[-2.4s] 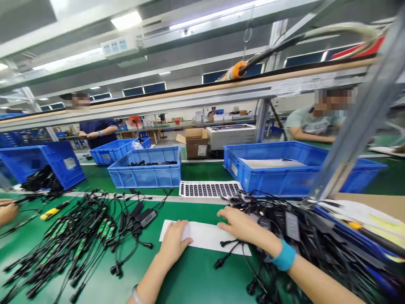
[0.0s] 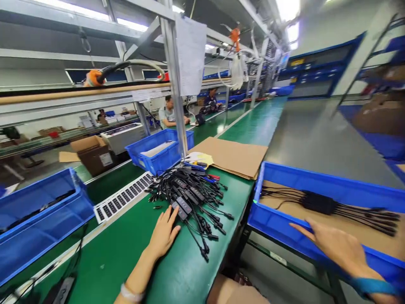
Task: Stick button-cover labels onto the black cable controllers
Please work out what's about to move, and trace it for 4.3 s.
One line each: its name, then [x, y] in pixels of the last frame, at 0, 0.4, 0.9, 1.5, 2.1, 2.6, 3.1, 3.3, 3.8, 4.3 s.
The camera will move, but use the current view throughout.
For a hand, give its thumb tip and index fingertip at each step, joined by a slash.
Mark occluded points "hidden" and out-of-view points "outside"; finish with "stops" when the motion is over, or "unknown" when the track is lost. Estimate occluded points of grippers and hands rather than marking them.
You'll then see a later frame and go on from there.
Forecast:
blue bin lined with cardboard: [355, 222] [322, 217] [265, 204] stops
black cable controller: [180, 210] [182, 210] [171, 245] [184, 249] [185, 249] [185, 254] [182, 263] [183, 264] stops
black cable controller: [185, 205] [185, 205] [180, 215] [189, 247] [190, 250] [192, 255] [191, 261] stops
black cable controller: hidden hidden hidden [181, 219] [187, 238] [185, 242] [184, 248] [187, 250] [189, 252] [189, 254]
black cable controller: hidden hidden hidden [189, 208] [192, 208] [187, 223] [192, 243] [193, 242] [189, 240] [188, 247]
left hand: [177, 223]/[178, 206] [177, 215]/[184, 205] [179, 251]/[174, 242] [182, 256]/[183, 248] [186, 260]/[184, 237] [190, 263]/[184, 247] [185, 271]/[182, 257] [186, 270]/[182, 252] [195, 279]/[181, 242] [194, 278]/[184, 240]

